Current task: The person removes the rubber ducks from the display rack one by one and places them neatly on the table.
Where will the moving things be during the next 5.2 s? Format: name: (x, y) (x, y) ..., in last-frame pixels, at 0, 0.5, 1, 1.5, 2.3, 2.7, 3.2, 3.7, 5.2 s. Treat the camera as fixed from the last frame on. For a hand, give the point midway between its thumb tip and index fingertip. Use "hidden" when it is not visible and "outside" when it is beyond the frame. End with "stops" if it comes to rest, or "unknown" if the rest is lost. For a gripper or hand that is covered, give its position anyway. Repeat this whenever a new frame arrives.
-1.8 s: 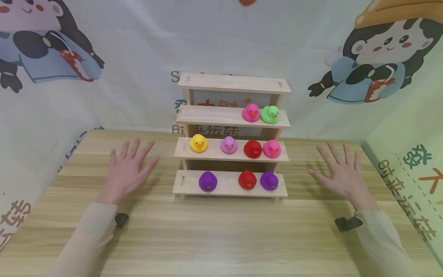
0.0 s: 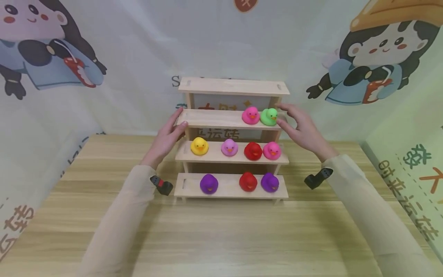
green rubber duck: (269, 117) (270, 117) (276, 117) (288, 118) (305, 129) (303, 143) (296, 157) (294, 160) (293, 162)
right hand: (266, 116) (261, 116) (268, 115) (280, 118) (294, 127) (292, 140) (286, 154) (284, 157) (286, 148)

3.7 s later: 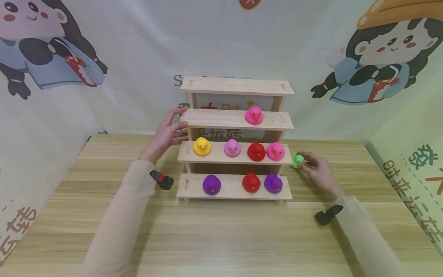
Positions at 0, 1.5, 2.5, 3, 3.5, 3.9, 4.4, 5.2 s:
right hand: (287, 157) (290, 148) (286, 130) (279, 123) (266, 116) (255, 112) (246, 117) (250, 117)

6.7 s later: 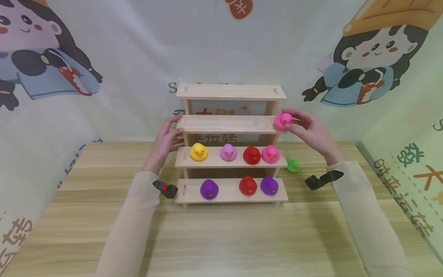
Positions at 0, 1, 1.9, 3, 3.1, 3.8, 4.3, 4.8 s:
pink rubber duck: (283, 122) (302, 134) (303, 145) (307, 162) (307, 162) (307, 165) stops
right hand: (274, 120) (291, 133) (293, 142) (298, 159) (298, 159) (297, 163) (301, 155) (290, 145)

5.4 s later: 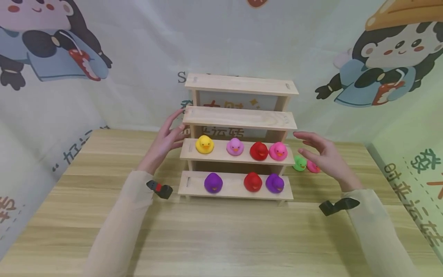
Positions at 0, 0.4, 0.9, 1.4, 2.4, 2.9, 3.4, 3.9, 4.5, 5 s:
pink rubber duck: (278, 152) (278, 152) (278, 152) (278, 152) (294, 152) (306, 151) (317, 153) (325, 156) (333, 162) (334, 167)
left hand: (181, 118) (180, 135) (186, 145) stops
right hand: (285, 142) (280, 144) (276, 148) (272, 149) (287, 148) (298, 149) (309, 151) (315, 153) (323, 158) (324, 163)

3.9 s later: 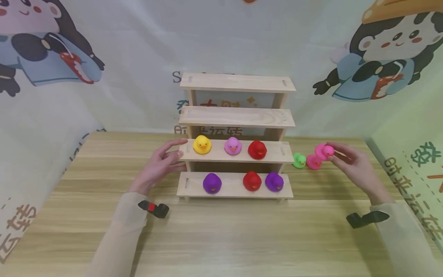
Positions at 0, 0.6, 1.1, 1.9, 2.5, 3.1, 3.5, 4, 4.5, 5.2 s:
pink rubber duck: (324, 152) (332, 158) (333, 163) stops
right hand: (314, 150) (322, 155) (324, 159) (320, 158) (323, 152) (311, 148) (301, 147) (287, 144) (277, 143) (259, 147)

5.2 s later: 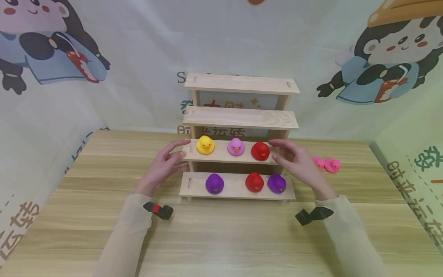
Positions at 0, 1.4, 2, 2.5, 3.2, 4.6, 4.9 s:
red rubber duck: (260, 151) (270, 151) (289, 153) (301, 154) (318, 157) (350, 162) (354, 161)
right hand: (262, 148) (265, 148) (281, 149) (294, 152) (310, 155) (338, 160) (341, 158)

